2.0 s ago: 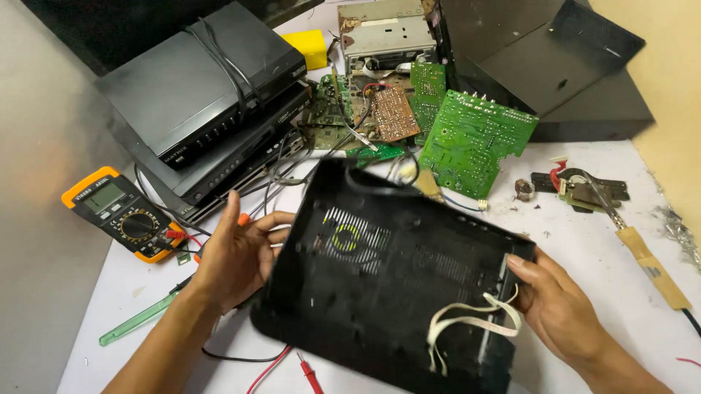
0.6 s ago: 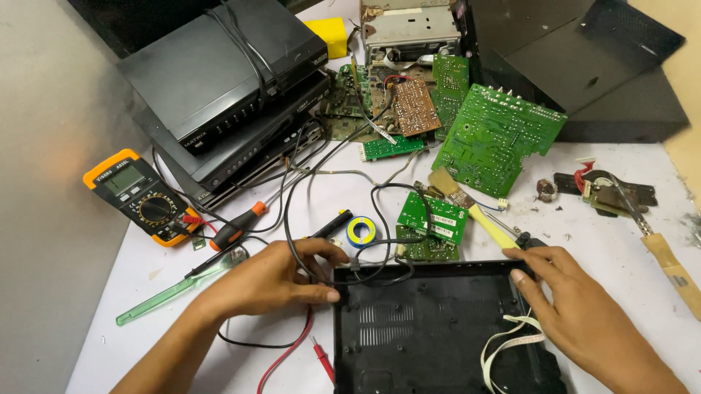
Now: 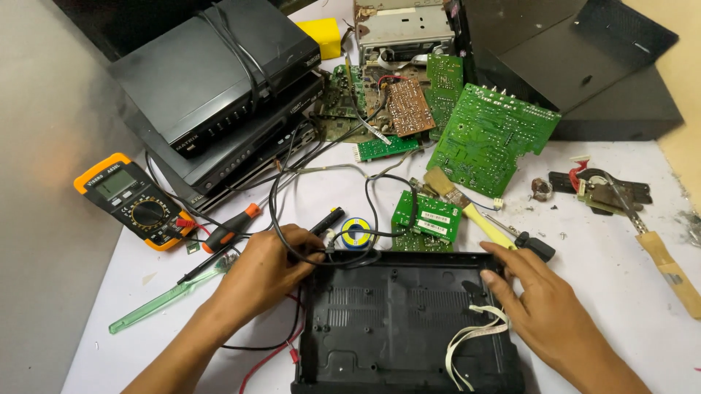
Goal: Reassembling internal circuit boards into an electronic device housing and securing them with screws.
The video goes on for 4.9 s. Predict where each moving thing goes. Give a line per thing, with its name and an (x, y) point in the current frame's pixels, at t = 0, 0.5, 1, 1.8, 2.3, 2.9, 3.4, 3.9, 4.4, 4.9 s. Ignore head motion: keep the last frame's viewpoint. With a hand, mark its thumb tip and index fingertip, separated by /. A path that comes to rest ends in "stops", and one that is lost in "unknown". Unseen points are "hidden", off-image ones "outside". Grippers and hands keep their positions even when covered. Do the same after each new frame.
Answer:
black plastic device housing: (405, 325) (414, 312) stops
small green circuit board with connectors: (426, 214) (426, 214) (424, 206) (464, 200) (517, 223) (402, 291) (390, 285) (407, 294) (449, 286) (461, 275)
left hand: (319, 259)/(322, 251) (323, 251)/(325, 236) (314, 250)/(278, 277) (350, 255)/(336, 256) (349, 258)/(348, 235) (384, 326)/(399, 256) (386, 310)/(380, 240) (398, 292)/(400, 263) (446, 279)/(441, 259) (448, 270)/(442, 248)
right hand: (488, 277)/(482, 243) (492, 265)/(493, 236) (440, 229)/(452, 191) (485, 186)/(487, 159) (535, 189)/(533, 154) (375, 382)/(359, 334) (487, 301)/(476, 282) (511, 297)/(508, 272) (491, 301)/(492, 274) (483, 309)/(480, 280)

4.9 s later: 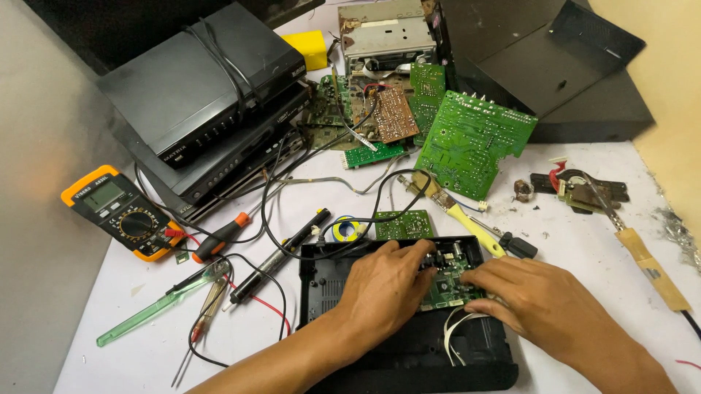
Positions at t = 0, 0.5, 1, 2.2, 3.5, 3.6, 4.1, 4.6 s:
black plastic device housing: (403, 315) (403, 315) (403, 315) (401, 310) (368, 327) (373, 334) (417, 348) (433, 355)
small green circuit board with connectors: (444, 276) (448, 273) (441, 267) (441, 259) (420, 284) (427, 293) (473, 310) (490, 327)
left hand: (432, 272)/(427, 251) (446, 272)/(438, 256) (428, 311)/(421, 236) (417, 284)/(416, 226) (396, 317)/(409, 250) (403, 325)/(414, 258) (446, 323)/(454, 269) (465, 339)/(467, 287)
right hand: (468, 310)/(465, 281) (470, 306)/(468, 281) (464, 295)/(467, 272) (472, 274)/(473, 216) (441, 314)/(447, 252) (449, 327)/(454, 264) (498, 344)/(493, 280) (512, 358)/(497, 295)

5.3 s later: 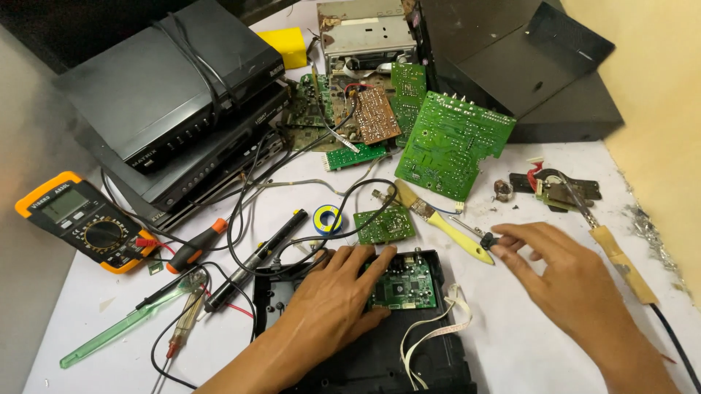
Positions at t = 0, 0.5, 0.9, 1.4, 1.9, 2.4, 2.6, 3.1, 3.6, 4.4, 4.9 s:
short black-handled screwdriver: (491, 241) (513, 243) (494, 300) (507, 300) (511, 297) (510, 298) (508, 302) (490, 281) (496, 286) (508, 295) (508, 295)
left hand: (386, 311)/(393, 247) (388, 313)/(393, 245) (388, 313)/(393, 245) (388, 311)/(393, 246) (389, 310)/(393, 244) (389, 310)/(392, 246) (389, 310)/(393, 244) (390, 311)/(387, 241) (390, 309)/(380, 248) stops
right hand: (498, 255)/(494, 231) (517, 253)/(507, 227) (501, 308)/(484, 294) (514, 309)/(500, 297) (516, 307)/(501, 295) (510, 311)/(500, 296) (508, 320)/(499, 298) (476, 294)/(466, 267) (452, 302)/(436, 268) (465, 316)/(449, 298) (486, 307)/(479, 302)

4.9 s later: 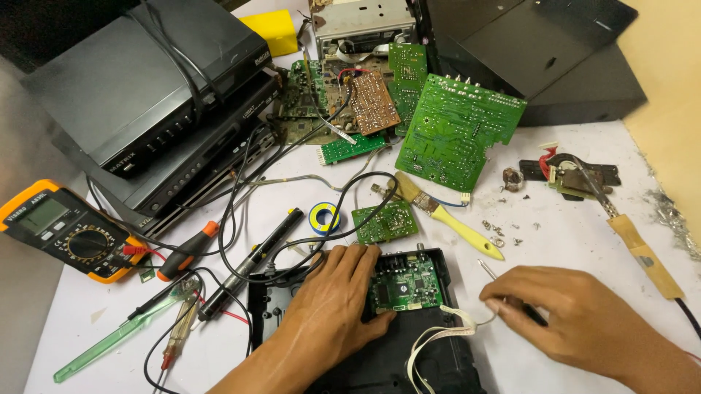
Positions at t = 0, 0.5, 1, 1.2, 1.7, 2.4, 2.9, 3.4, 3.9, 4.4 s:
small metal screw: hidden hidden hidden hidden hidden (526, 230) (472, 273) (438, 290) stops
right hand: (493, 308)/(485, 302) (564, 232)/(551, 218) (538, 229)/(532, 220) (526, 232)/(523, 223) (524, 227)/(525, 219) (535, 240)/(530, 229) (481, 284)/(472, 272) (440, 293)/(445, 287) stops

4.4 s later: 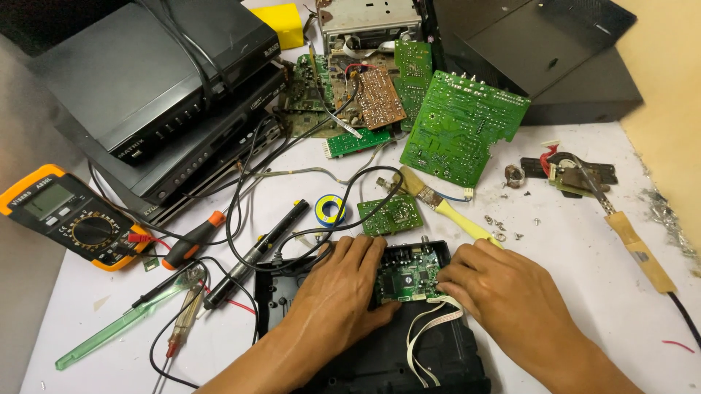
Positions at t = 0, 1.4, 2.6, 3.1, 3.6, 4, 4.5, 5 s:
right hand: (441, 286)/(446, 281) (449, 290)/(447, 282) (473, 295)/(458, 255) (468, 292)/(448, 252) (464, 290)/(448, 248) (467, 290)/(441, 254) (444, 272)/(484, 263) (439, 276)/(453, 250)

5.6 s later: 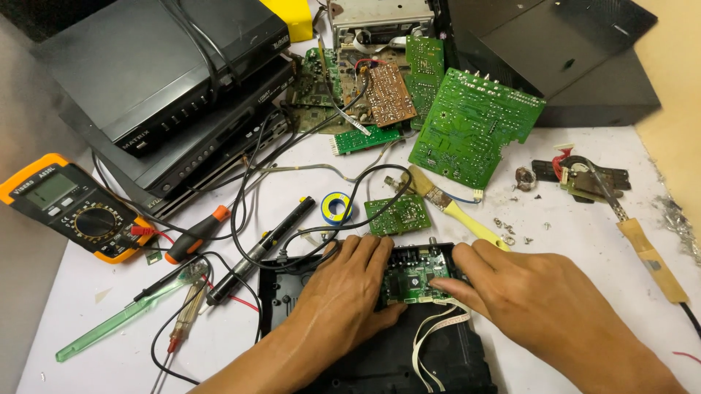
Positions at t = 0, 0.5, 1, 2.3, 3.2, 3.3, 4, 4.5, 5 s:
short black-handled screwdriver: (460, 274) (473, 277) (470, 281) (472, 283) (467, 283) (470, 281) (463, 283) (471, 288) (461, 288)
right hand: (437, 286)/(479, 276) (453, 284)/(477, 266) (462, 297)/(465, 278) (450, 306)/(486, 279) (486, 280)/(433, 267) (445, 291)/(481, 272) (463, 294)/(471, 282) (469, 310)/(466, 291) (470, 310)/(465, 306)

